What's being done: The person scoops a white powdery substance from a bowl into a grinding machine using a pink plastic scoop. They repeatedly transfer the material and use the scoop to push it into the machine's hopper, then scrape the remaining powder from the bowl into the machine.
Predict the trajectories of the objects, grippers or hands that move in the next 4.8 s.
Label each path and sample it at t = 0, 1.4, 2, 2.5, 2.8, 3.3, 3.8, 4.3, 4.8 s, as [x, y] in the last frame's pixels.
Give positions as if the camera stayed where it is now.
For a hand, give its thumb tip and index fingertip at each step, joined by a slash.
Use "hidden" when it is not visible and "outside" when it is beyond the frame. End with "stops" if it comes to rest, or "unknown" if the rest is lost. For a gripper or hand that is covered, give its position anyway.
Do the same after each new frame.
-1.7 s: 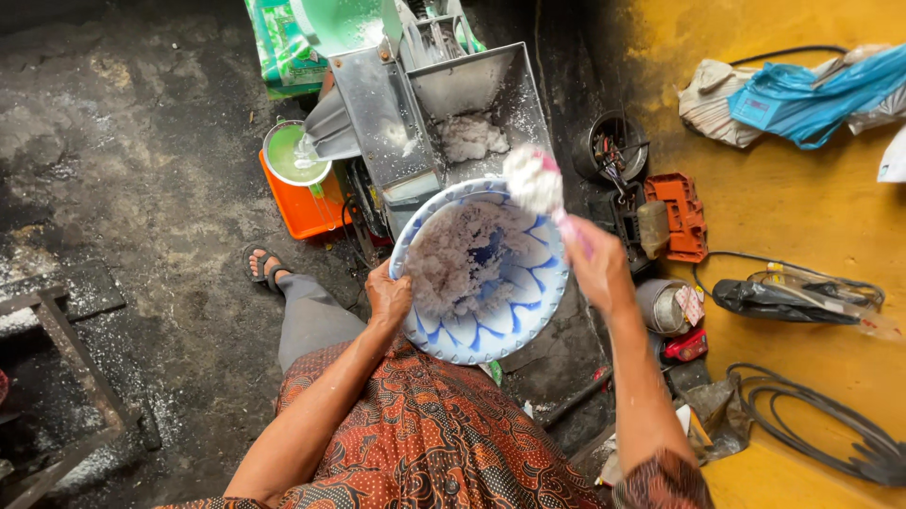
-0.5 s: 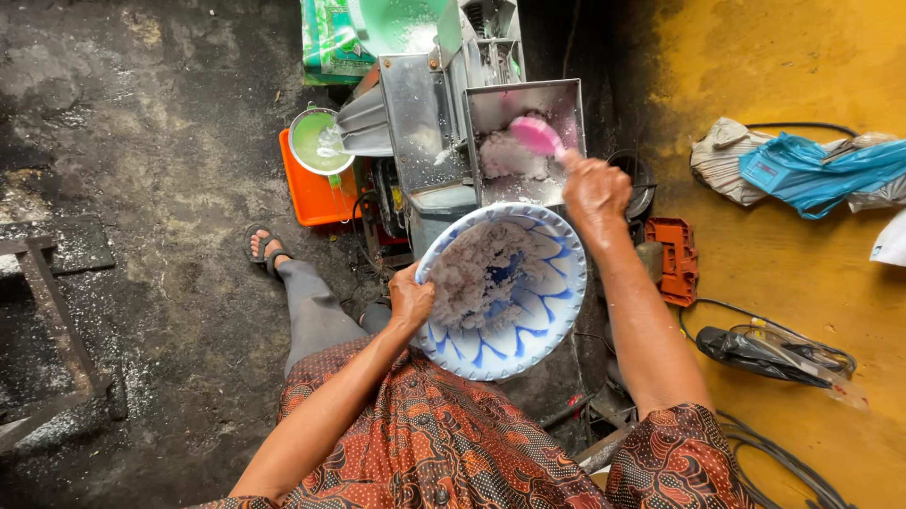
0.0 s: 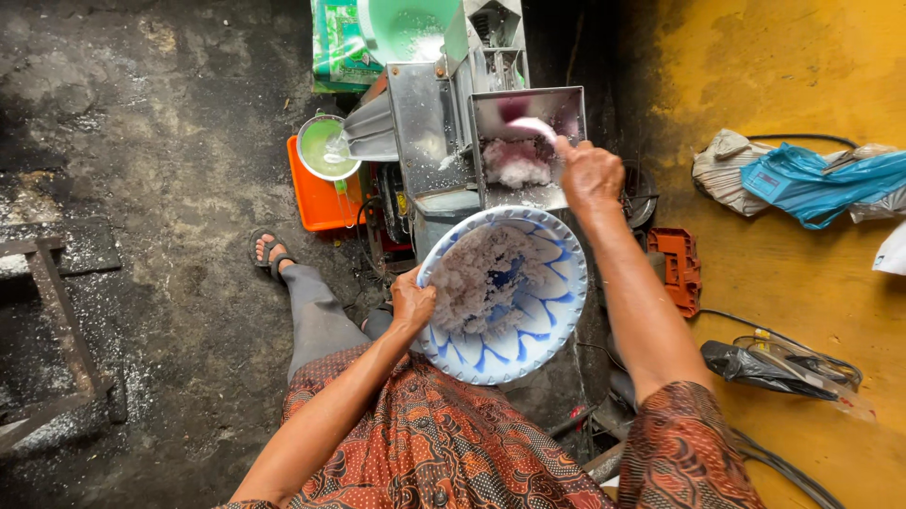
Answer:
pink plastic scoop: [541, 130] [517, 171] [523, 169] [529, 164] [514, 158] [526, 165] [573, 157] [552, 291] [476, 297]
right hand: [564, 152]/[574, 169] [542, 179]/[538, 191] [550, 176]/[542, 191] [553, 177]/[551, 193] [525, 166]/[544, 190] [552, 179]/[547, 192] [600, 196]/[591, 186] [571, 316]/[566, 326] [488, 324]/[482, 315]

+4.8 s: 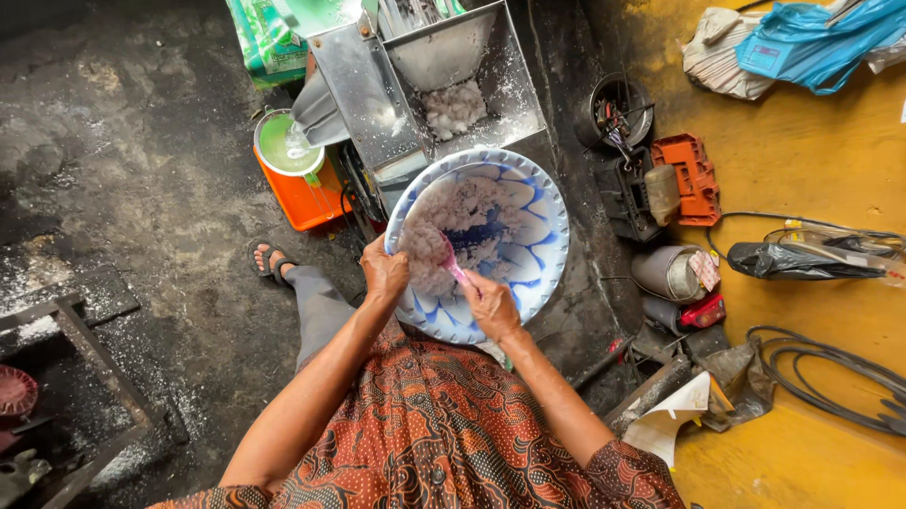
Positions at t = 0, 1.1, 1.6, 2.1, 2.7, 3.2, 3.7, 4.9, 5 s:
pink plastic scoop: [446, 259] [484, 97] [478, 109] [476, 96] [472, 110] [487, 91] [477, 98] [500, 95] [474, 105]
right hand: [463, 283]/[457, 275] [517, 126]/[529, 139] [502, 115]/[516, 141] [499, 111]/[510, 136] [491, 103]/[513, 127] [517, 106]/[511, 122] [510, 117]/[512, 133] [526, 108]/[534, 134] [494, 121]/[497, 141]

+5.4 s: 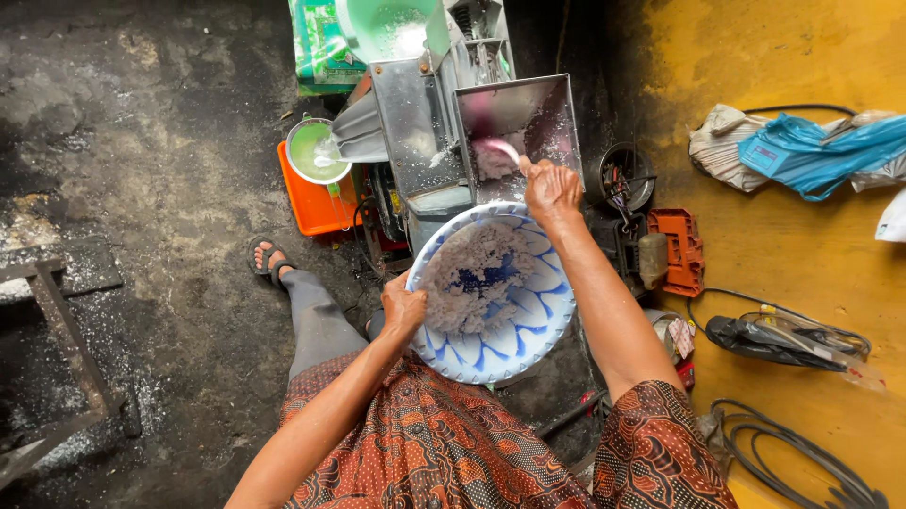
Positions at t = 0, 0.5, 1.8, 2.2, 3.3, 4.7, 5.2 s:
blue and white patterned bowl: [491, 293] [490, 293] [194, 439] [179, 453] [293, 281] [287, 285] [302, 280]
pink plastic scoop: [505, 150] [609, 219] [343, 391] [322, 424] [563, 165] [526, 149] [538, 137]
left hand: [422, 297]/[424, 271] [427, 305]/[429, 290] outside outside [318, 369]/[301, 368] [314, 372]/[298, 374] [320, 367]/[294, 363]
right hand: [534, 165]/[537, 181] [607, 259]/[607, 246] [363, 423]/[356, 417] [349, 446]/[352, 450] [592, 189]/[584, 179] [543, 155]/[550, 162] [563, 150]/[584, 175]

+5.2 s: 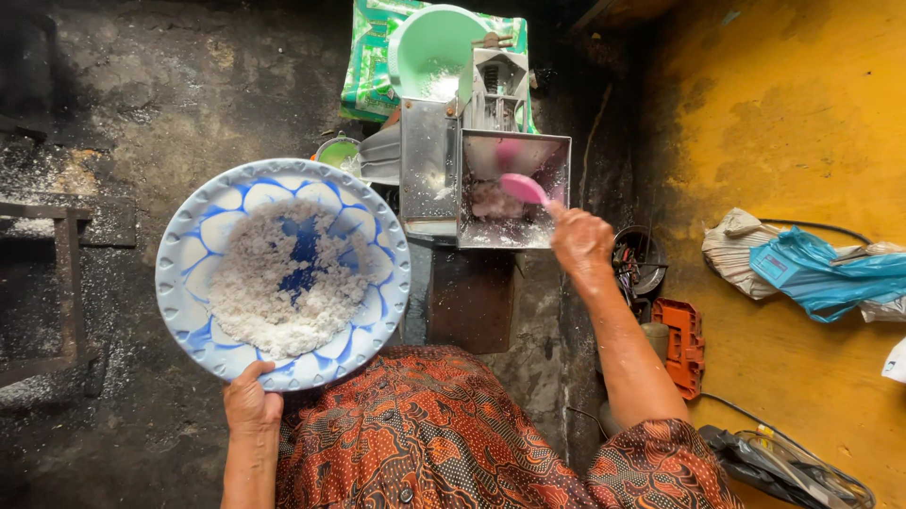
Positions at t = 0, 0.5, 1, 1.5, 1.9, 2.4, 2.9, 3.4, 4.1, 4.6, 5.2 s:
blue and white patterned bowl: [283, 274] [397, 187] [490, 163] [551, 116] [596, 107] [610, 87] [599, 110] [618, 100] [614, 113] [588, 127] [593, 134]
pink plastic scoop: [531, 192] [456, 148] [558, 143] [533, 174] [544, 188] [569, 188] [578, 88] [531, 151] [651, 102] [643, 111] [614, 121]
left hand: [273, 361]/[251, 352] [340, 258]/[329, 233] [399, 190]/[410, 173] [451, 132]/[463, 116] [483, 118]/[502, 67] [485, 92]/[508, 37] [488, 111]/[505, 65] [500, 95]/[537, 53] [495, 101]/[535, 51] [483, 101]/[501, 69] [486, 109]/[522, 66]
right hand: [551, 208]/[569, 237] [526, 187]/[496, 163] [598, 189]/[585, 171] [545, 202]/[545, 198] [579, 221]/[570, 205] [599, 232]/[614, 209] [598, 129]/[592, 122] [578, 184]/[563, 156] [664, 155]/[673, 131] [650, 177]/[658, 151] [619, 183]/[629, 160]

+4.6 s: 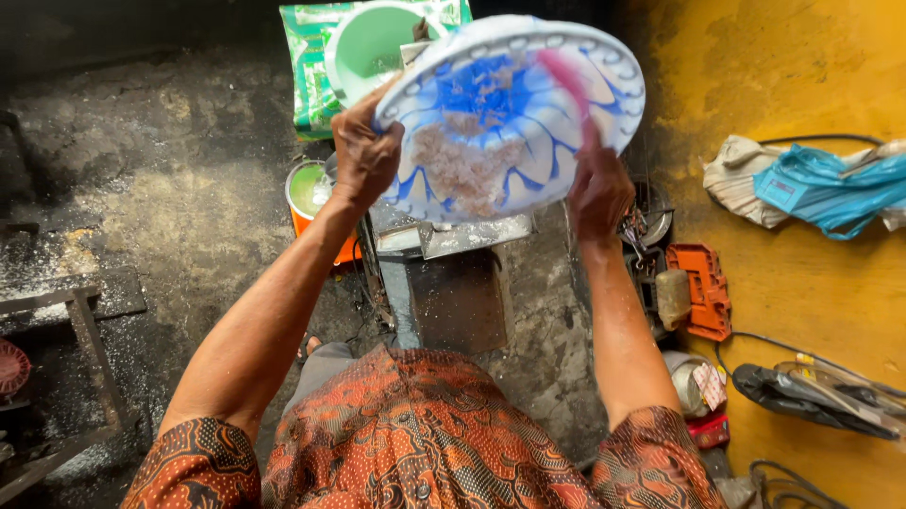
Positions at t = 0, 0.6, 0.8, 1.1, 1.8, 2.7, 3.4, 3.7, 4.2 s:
blue and white patterned bowl: [510, 117] [512, 127] [516, 131] [528, 134] [542, 132] [546, 103] [557, 99] [526, 85] [521, 90]
pink plastic scoop: [569, 82] [546, 98] [492, 118] [468, 158] [503, 182] [488, 184] [532, 153] [539, 135] [466, 149]
left hand: [394, 118]/[402, 80] [394, 128]/[416, 76] [399, 126]/[421, 82] [414, 133]/[439, 84] [463, 135]/[497, 108] [422, 103]/[468, 60] [442, 80]/[478, 43] [390, 73]/[423, 1] [385, 86]/[412, 24]
right hand: [594, 150]/[595, 122] [566, 162]/[571, 134] [532, 162]/[527, 138] [524, 183]/[498, 163] [540, 204]/[537, 183] [533, 205]/[510, 185] [559, 200]/[557, 172] [563, 191]/[571, 156] [499, 178]/[488, 148]

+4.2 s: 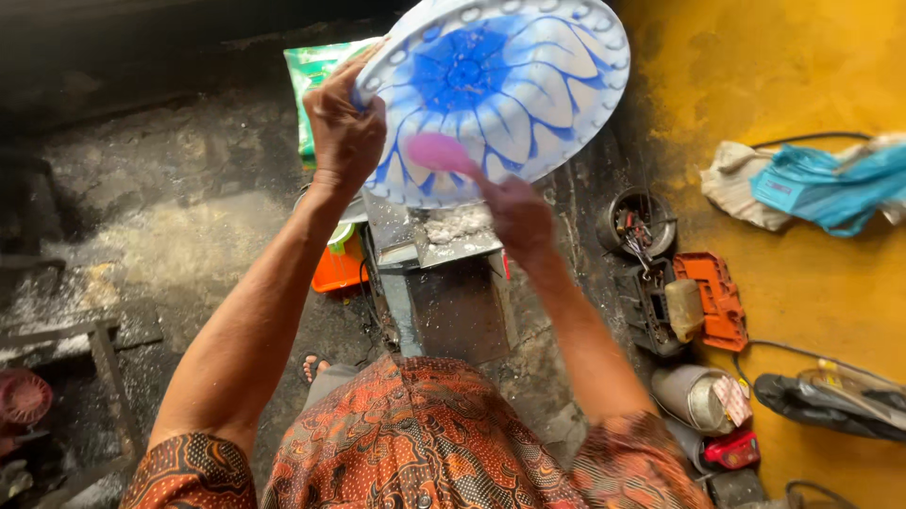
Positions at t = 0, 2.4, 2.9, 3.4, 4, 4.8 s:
blue and white patterned bowl: [491, 96] hidden [164, 429] [150, 368] [237, 251] [197, 282]
pink plastic scoop: [452, 158] [471, 227] [452, 197] [459, 201] [257, 235] [213, 349]
right hand: [484, 184]/[472, 156] [500, 235]/[510, 259] [470, 205]/[492, 224] [486, 207]/[503, 230] [270, 266]/[277, 254] [237, 354]/[252, 370]

